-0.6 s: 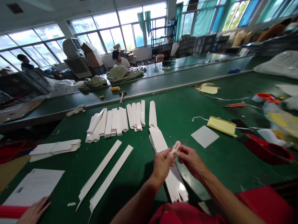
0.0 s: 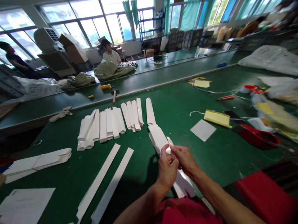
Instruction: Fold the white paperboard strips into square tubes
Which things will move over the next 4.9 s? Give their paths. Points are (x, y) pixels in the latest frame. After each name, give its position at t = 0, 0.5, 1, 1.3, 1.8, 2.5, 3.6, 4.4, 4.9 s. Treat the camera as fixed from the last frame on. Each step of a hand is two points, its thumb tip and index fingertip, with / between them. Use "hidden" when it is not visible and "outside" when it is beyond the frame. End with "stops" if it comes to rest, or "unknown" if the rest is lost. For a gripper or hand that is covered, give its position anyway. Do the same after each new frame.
large stack of flat white paperboard strips: (167, 153) (167, 153) (169, 159) (169, 160) (169, 159) (169, 161) (170, 160) (169, 161) (173, 164)
pink-handled knife: (170, 146) (172, 148) (171, 150) (170, 152) (171, 151) (170, 158) (220, 158) (215, 152) (215, 152)
thin clear plastic strap: hidden hidden (163, 150) (164, 150) (163, 149) (166, 148) (162, 148) (149, 149) (151, 133)
left hand: (178, 160)/(169, 146) (179, 162)/(169, 147) (162, 153)/(160, 151) (162, 151)/(159, 153) (162, 148)/(160, 150) (166, 147)/(166, 153) (158, 143)/(158, 147) (141, 140)/(145, 144) (156, 129)/(160, 137)

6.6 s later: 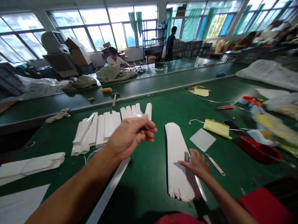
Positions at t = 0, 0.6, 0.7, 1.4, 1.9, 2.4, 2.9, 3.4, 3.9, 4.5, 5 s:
large stack of flat white paperboard strips: (179, 162) (178, 161) (178, 161) (172, 160) (171, 156) (174, 158) stops
small bunch of white paperboard strips: hidden hidden hidden hidden (156, 160) (153, 159) (150, 160) (150, 158) (150, 165) (129, 171) (118, 171)
left hand: (144, 113)/(150, 127) (159, 139)/(153, 135) (153, 151)/(147, 149) (166, 164)/(153, 157) (156, 162)/(150, 151) (155, 155)/(154, 152) (154, 157)/(151, 156) (154, 158)/(151, 157) (152, 160)/(150, 160) (125, 180)/(129, 178) (112, 181)/(115, 179)

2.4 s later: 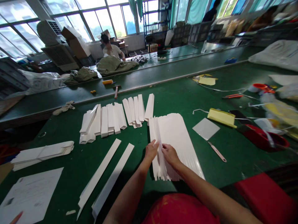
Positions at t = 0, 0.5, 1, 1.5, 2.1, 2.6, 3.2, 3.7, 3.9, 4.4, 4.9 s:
white paperboard strip (tube blank) 1: hidden hidden hidden hidden (141, 171) (140, 168) (120, 166) (127, 169) (129, 167) (132, 165) hidden
small bunch of white paperboard strips: (156, 146) (153, 147) (153, 146) (152, 152) (132, 158) (120, 159) (87, 180) stops
left hand: (158, 143)/(157, 141) (158, 145)/(154, 145) (158, 146)/(155, 145) (156, 148)/(153, 148) (131, 164)/(134, 163) (119, 164)/(121, 163) (122, 166)/(113, 153) (129, 164)/(124, 153) (130, 160)/(126, 152) (127, 143)/(124, 140) unknown
right hand: (162, 148)/(160, 146) (165, 148)/(168, 144) (164, 147)/(168, 142) (159, 147)/(160, 150) (141, 165)/(142, 172) (143, 168)/(144, 170) (132, 174)/(136, 183) (120, 180)/(123, 162) (122, 170)/(128, 163) (129, 175)/(134, 164) (132, 156)/(133, 139)

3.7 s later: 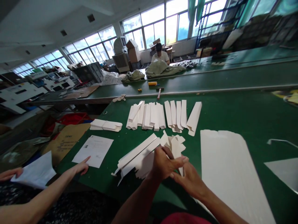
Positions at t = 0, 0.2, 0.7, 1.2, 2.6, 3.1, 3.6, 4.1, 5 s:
white paperboard strip (tube blank) 1: (179, 166) (182, 165) (179, 162) hidden (172, 153) (169, 153) (171, 151) (177, 152) (182, 153)
left hand: (190, 161)/(179, 149) (191, 158)/(182, 150) (183, 142)/(177, 138) unknown
right hand: (169, 172)/(170, 158) (171, 165)/(174, 161) (172, 173)/(174, 166) (189, 156)/(189, 141) (183, 145)/(182, 142) (179, 144)/(178, 142) (178, 147)/(175, 150) (182, 157)/(181, 150) (188, 163)/(189, 154)

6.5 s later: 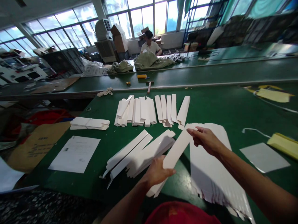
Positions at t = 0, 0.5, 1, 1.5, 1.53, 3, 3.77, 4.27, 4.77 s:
white paperboard strip (tube blank) 1: (172, 159) (152, 171) (152, 173) (152, 196) stops
white paperboard strip (tube blank) 2: (151, 151) (155, 149) (154, 149) (167, 148) (167, 147) (177, 172) (189, 173) (187, 177) (189, 177)
left hand: (175, 174)/(171, 165) (148, 162)/(144, 152) (149, 162)/(143, 146) (171, 161)/(171, 144) (173, 161)/(173, 146) (180, 145)/(169, 139) (179, 141)/(178, 133) (178, 142)/(178, 134) unknown
right hand: (187, 130)/(192, 136) (174, 146)/(180, 154) (171, 147)/(176, 151) (166, 156)/(165, 138) (166, 154)/(167, 137) (183, 168)/(174, 155) (188, 146)/(186, 136) (189, 150)/(186, 149) (187, 148)/(183, 144)

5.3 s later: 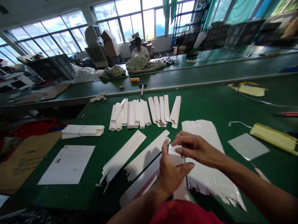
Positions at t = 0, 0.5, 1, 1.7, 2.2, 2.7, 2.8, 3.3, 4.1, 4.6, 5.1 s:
white paperboard strip (tube blank) 2: (178, 166) (180, 164) (181, 164) (178, 168) (150, 174) (136, 174) (134, 173) (134, 177) (131, 187) (131, 187) hidden
white paperboard strip (tube blank) 3: (146, 156) (146, 156) (146, 156) (146, 156) (146, 156) (146, 152) (145, 151) (149, 137) (159, 155) (161, 157) (165, 167)
left hand: (188, 160)/(167, 139) (183, 163)/(167, 138) (183, 164)/(166, 140) (183, 170)/(161, 145) (162, 164)/(155, 143) (155, 168)/(158, 156) (152, 163)/(154, 152) (153, 137)/(147, 137) (175, 144)/(158, 135) (176, 147)/(157, 132) (168, 136)/(162, 127)
right hand: (176, 149)/(172, 149) (181, 157)/(177, 152) (184, 159)/(179, 153) (178, 166)/(184, 158) (173, 141)/(173, 141) (163, 149)/(156, 139) (164, 143)/(161, 139) (179, 139)/(184, 143) (159, 165)/(156, 159) (161, 161)/(159, 155) (168, 167)/(163, 163)

